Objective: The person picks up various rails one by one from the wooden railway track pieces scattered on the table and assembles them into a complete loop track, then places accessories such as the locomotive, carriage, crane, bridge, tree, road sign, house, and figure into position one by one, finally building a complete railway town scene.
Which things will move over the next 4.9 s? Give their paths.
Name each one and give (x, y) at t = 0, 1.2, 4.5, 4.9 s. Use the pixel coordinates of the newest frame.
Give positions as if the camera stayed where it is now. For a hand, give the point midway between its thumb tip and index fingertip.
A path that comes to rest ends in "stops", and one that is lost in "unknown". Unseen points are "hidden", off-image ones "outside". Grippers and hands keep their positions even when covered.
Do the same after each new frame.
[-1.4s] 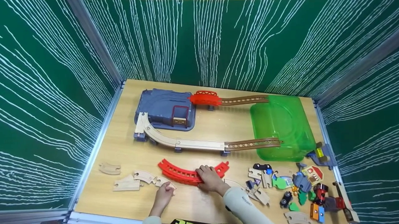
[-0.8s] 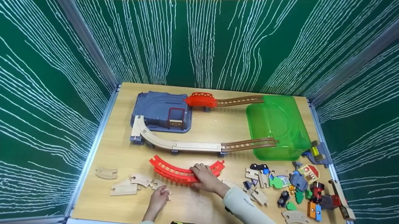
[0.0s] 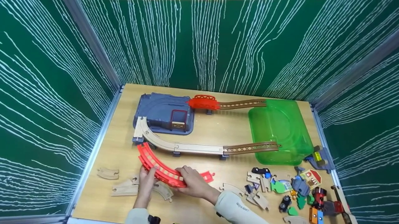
red curved ramp track: (167, 175) (166, 166) (175, 159) (161, 164)
wooden Y-shaped switch track: (125, 189) (129, 186) hidden (212, 182)
short curved wooden track: (136, 180) (147, 180) (227, 177) (227, 177)
short curved wooden track: (164, 190) (168, 191) hidden (235, 197)
left hand: (162, 162) (167, 179) (168, 157) (155, 153)
right hand: (183, 178) (185, 172) (196, 168) (183, 174)

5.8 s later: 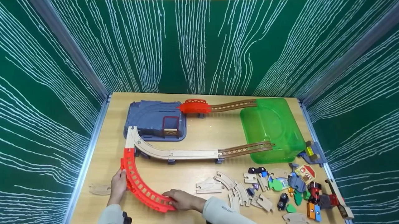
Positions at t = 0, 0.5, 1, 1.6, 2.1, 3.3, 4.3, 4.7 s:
left hand: (134, 168) (133, 166) (130, 165) (130, 165) (131, 161) (137, 148) stops

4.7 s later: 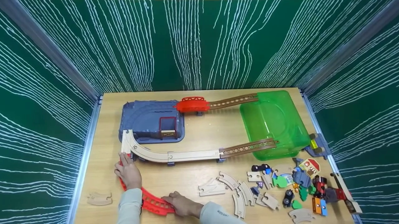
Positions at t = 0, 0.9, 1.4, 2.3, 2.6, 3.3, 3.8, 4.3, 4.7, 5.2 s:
red curved ramp track: (143, 198) (143, 198) (133, 194) (138, 193) stops
wooden Y-shaped switch track: (212, 188) (212, 188) (212, 188) (212, 191) (212, 191) (200, 193) (195, 199) (193, 204) stops
left hand: (135, 155) (136, 156) (156, 163) (216, 188) (216, 188) (203, 191) (187, 200) (186, 202) stops
right hand: (175, 202) (178, 199) (190, 193) (228, 188) (227, 187) (211, 190) (206, 196) (204, 201) stops

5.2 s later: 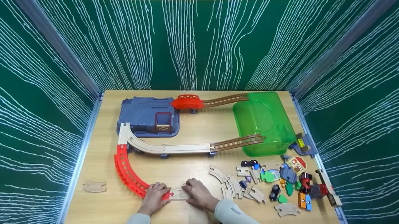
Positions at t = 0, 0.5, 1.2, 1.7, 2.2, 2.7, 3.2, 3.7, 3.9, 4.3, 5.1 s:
short curved wooden track: (219, 174) (219, 174) (218, 173) (213, 175) (199, 178) (195, 170) (195, 171) (197, 173) (196, 173) (195, 175) (191, 176)
left hand: (179, 193) (179, 193) (195, 189) (198, 183) (204, 174) (197, 173) (200, 176) (204, 177) (202, 177) (191, 176) (196, 187)
right hand: (192, 192) (193, 191) (226, 173) (220, 173) (208, 174) (212, 162) (206, 162) (206, 161) (206, 164) (206, 165) (202, 167)

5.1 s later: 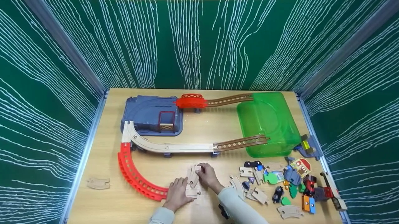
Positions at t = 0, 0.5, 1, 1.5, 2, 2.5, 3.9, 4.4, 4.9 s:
short curved wooden track: (238, 186) (238, 186) (238, 186) (236, 183) (236, 183) (236, 180) (231, 177) stops
right hand: (205, 167) (204, 166) (212, 164) (244, 180) (242, 181) (242, 176) (240, 168) stops

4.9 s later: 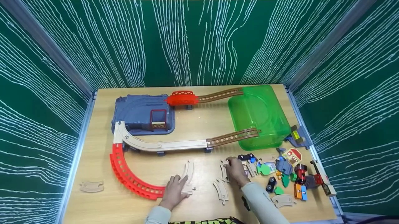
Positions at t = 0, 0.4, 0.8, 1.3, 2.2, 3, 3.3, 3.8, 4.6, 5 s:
small straight wooden connector track: (239, 164) (239, 164) (239, 164) (239, 164) (226, 155) (192, 159) (190, 156) stops
left hand: (196, 184) (196, 184) (196, 184) (196, 184) (199, 176) (197, 160) (195, 157) (194, 156) (195, 159) unknown
right hand: (233, 161) (233, 163) (240, 159) (248, 164) (233, 153) (204, 157) stops

